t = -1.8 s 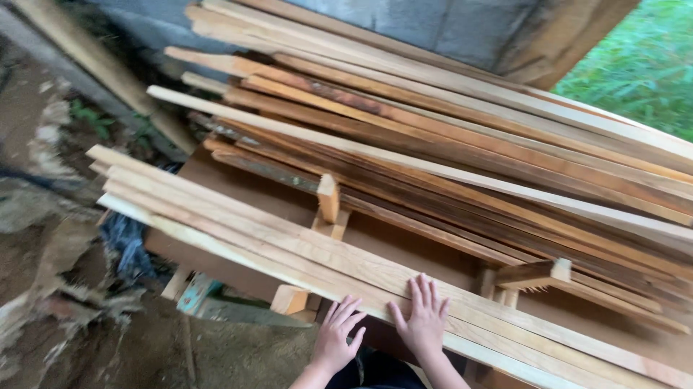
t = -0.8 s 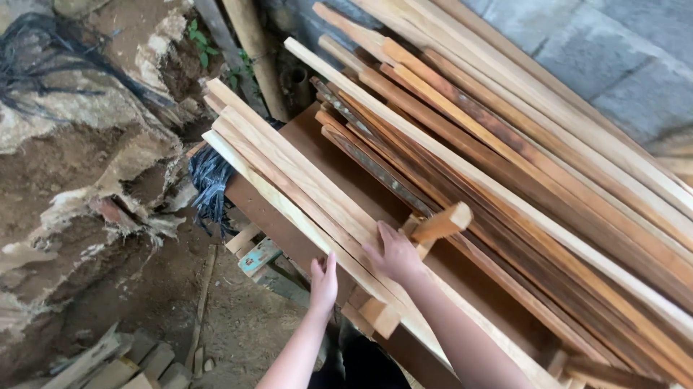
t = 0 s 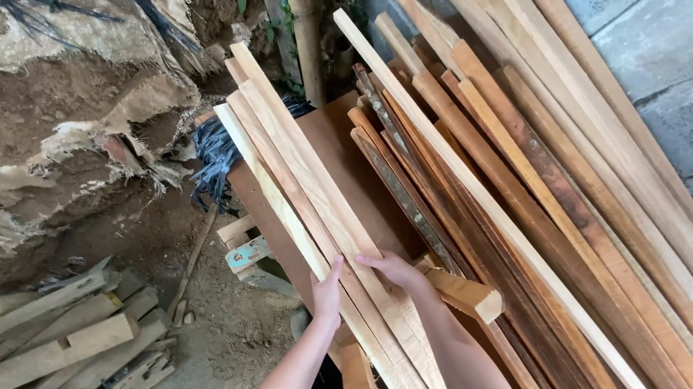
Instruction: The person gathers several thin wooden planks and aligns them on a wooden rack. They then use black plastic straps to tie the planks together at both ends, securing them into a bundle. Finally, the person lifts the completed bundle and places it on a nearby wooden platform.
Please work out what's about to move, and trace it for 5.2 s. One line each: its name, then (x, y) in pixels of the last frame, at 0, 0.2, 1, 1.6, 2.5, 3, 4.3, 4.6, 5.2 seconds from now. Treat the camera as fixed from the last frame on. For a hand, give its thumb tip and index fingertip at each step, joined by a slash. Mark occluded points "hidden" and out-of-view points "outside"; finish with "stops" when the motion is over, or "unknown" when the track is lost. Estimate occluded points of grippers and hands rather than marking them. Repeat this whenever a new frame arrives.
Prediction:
bundle of pale thin wooden planks: (363, 290) (366, 287) (360, 286) (349, 277) stops
black plastic strap: hidden hidden hidden hidden hidden hidden (326, 228) (372, 235) (378, 270)
left hand: (341, 258)/(319, 266) (343, 256)/(320, 266) (338, 259)/(325, 262) (309, 244)/(299, 208) (204, 167)/(215, 158) (219, 175)/(223, 163) (234, 180)/(235, 171) (242, 182)/(230, 162) (312, 241)/(298, 242)
right hand: (360, 258)/(367, 259) (360, 258)/(368, 257) (356, 257)/(373, 249) (313, 217)/(319, 195) (239, 167)/(242, 174) (244, 173)/(250, 173) (323, 235)/(315, 228) (356, 221)/(364, 223) (336, 212)/(353, 219)

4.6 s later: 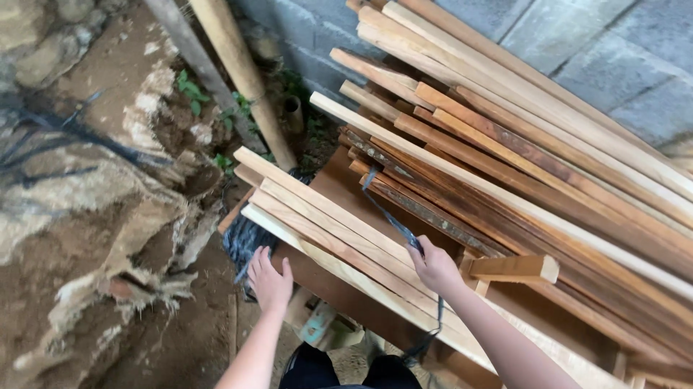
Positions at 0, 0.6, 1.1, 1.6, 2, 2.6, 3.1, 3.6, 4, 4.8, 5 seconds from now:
bundle of pale thin wooden planks: (449, 313) (412, 303) (413, 297) (431, 324) stops
black plastic strap: (424, 257) (433, 285) (433, 277) (415, 264) (444, 275) (449, 280) (434, 290) (446, 268) (445, 273) (438, 289) (443, 287)
left hand: (286, 260)/(268, 247) (371, 285)/(353, 292) (379, 275)/(360, 284) (343, 301)/(362, 291) (354, 293)/(371, 290) (379, 319)/(387, 313) (368, 339)/(369, 329) (390, 356)/(392, 340) (436, 325)/(440, 317) (444, 280)/(435, 278) (435, 280)/(431, 286)
right hand: (408, 252)/(412, 250) (380, 252)/(388, 251) (389, 234)/(395, 239) (396, 253)/(392, 250) (405, 239)/(401, 260) (417, 246)/(419, 247) (440, 276)/(427, 271) (437, 266)/(432, 277) (430, 265)/(427, 279) (447, 270)/(440, 281) (446, 271)/(445, 289)

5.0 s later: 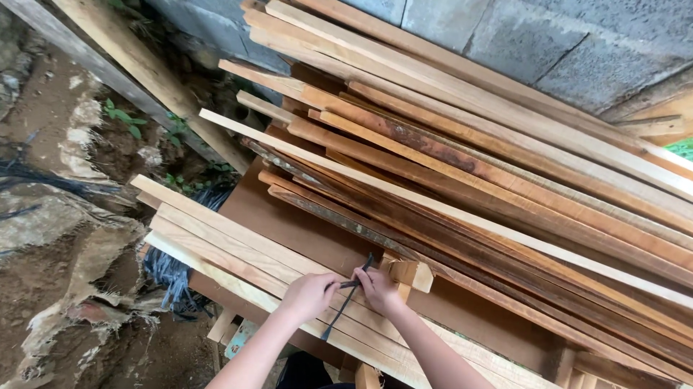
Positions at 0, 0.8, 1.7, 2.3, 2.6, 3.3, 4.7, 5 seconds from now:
left hand: (336, 285)/(336, 291) (349, 280)/(347, 285) (345, 287)/(346, 285) (344, 282)/(342, 297) (336, 310)/(331, 330) (347, 297)/(344, 320) (336, 307)/(338, 326) (338, 306)/(336, 326)
right hand: (357, 271)/(358, 291) (351, 284)/(348, 277) (354, 288)/(350, 277) (358, 271)/(350, 271) (357, 271)/(353, 281) (368, 256)/(362, 265) (357, 254)/(352, 263) (355, 274)/(362, 289)

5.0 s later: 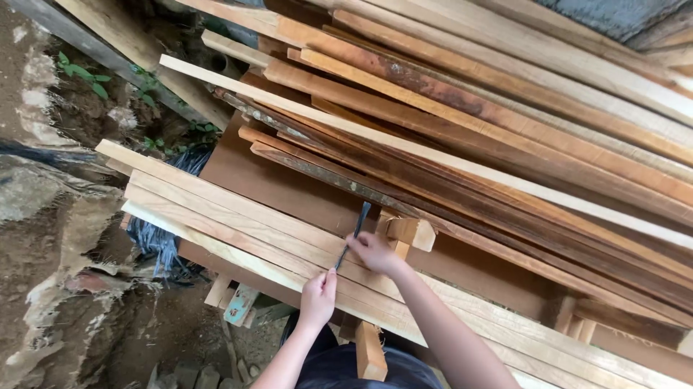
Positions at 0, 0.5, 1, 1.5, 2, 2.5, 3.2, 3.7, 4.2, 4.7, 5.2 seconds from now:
black plastic strap: (343, 255) (346, 254) (343, 248) (345, 249) (346, 246) (342, 258) (335, 248) (339, 246) (335, 241) (337, 245) (345, 243)
left hand: (333, 273)/(333, 294) (334, 250)/(339, 261) (341, 229)/(346, 239) (337, 245)/(334, 254) (342, 251)/(340, 262) (344, 250)/(336, 237) (330, 260)/(336, 264) (334, 264)/(335, 254) (338, 244)/(337, 239) (350, 225)/(347, 225) (349, 244)/(347, 243)
right hand: (348, 239)/(357, 253) (353, 239)/(349, 245) (351, 239)/(349, 246) (353, 232)/(349, 240) (357, 217)/(348, 227) (348, 233)/(337, 235) (352, 237)/(351, 236) (369, 216)/(361, 220) (360, 214)/(355, 220) (345, 239)/(341, 235) (351, 228)/(353, 231)

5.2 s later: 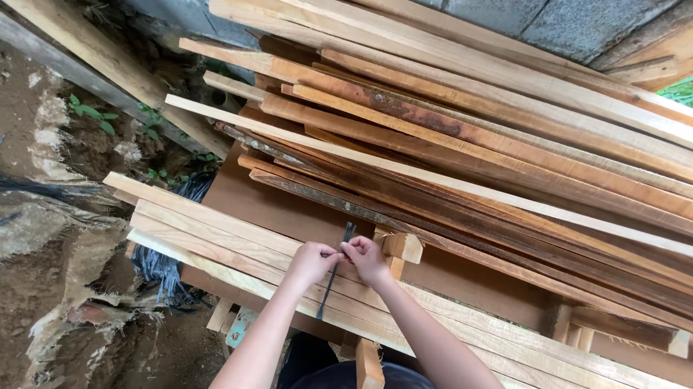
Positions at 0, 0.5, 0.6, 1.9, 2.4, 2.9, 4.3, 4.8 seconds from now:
left hand: (342, 260)/(340, 259) (340, 262)/(340, 264) (338, 261)/(338, 263) (322, 244)/(331, 254) (327, 283)/(335, 302) (327, 289)/(331, 310) stops
right hand: (344, 245)/(346, 247) (342, 259)/(339, 262) (343, 266)/(342, 266) (351, 233)/(344, 241) (345, 238)/(340, 245) (343, 240)/(338, 247) (343, 249)/(336, 250) (334, 255)/(342, 261)

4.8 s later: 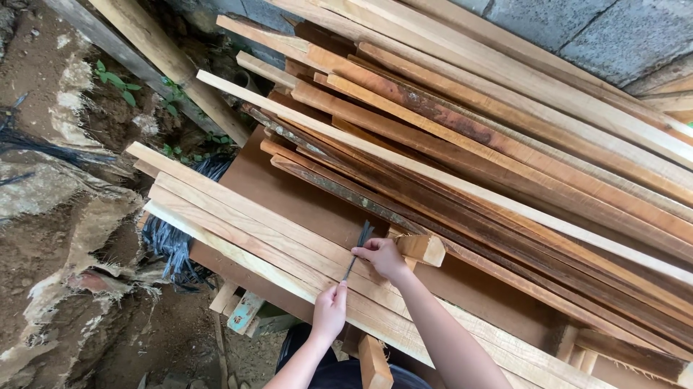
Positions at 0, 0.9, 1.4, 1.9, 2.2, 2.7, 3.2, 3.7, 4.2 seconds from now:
black plastic strap: (352, 264) (352, 263) (352, 265) (353, 267) (352, 267) (358, 263) (359, 257) stops
left hand: (343, 286)/(346, 305) (344, 285)/(344, 306) (344, 283)/(345, 303) (348, 290)/(345, 305) (342, 289)/(340, 306) (341, 229)/(340, 229) (350, 244)/(354, 245) (360, 246)/(355, 247) (359, 251)/(358, 251)
right hand: (355, 251)/(362, 258) (356, 253)/(358, 257) (360, 240)/(351, 246) (360, 241)/(354, 249) (364, 238)/(356, 243) (353, 243)/(355, 248) (359, 245)/(357, 247) (361, 243)/(361, 246) (364, 251)/(361, 249)

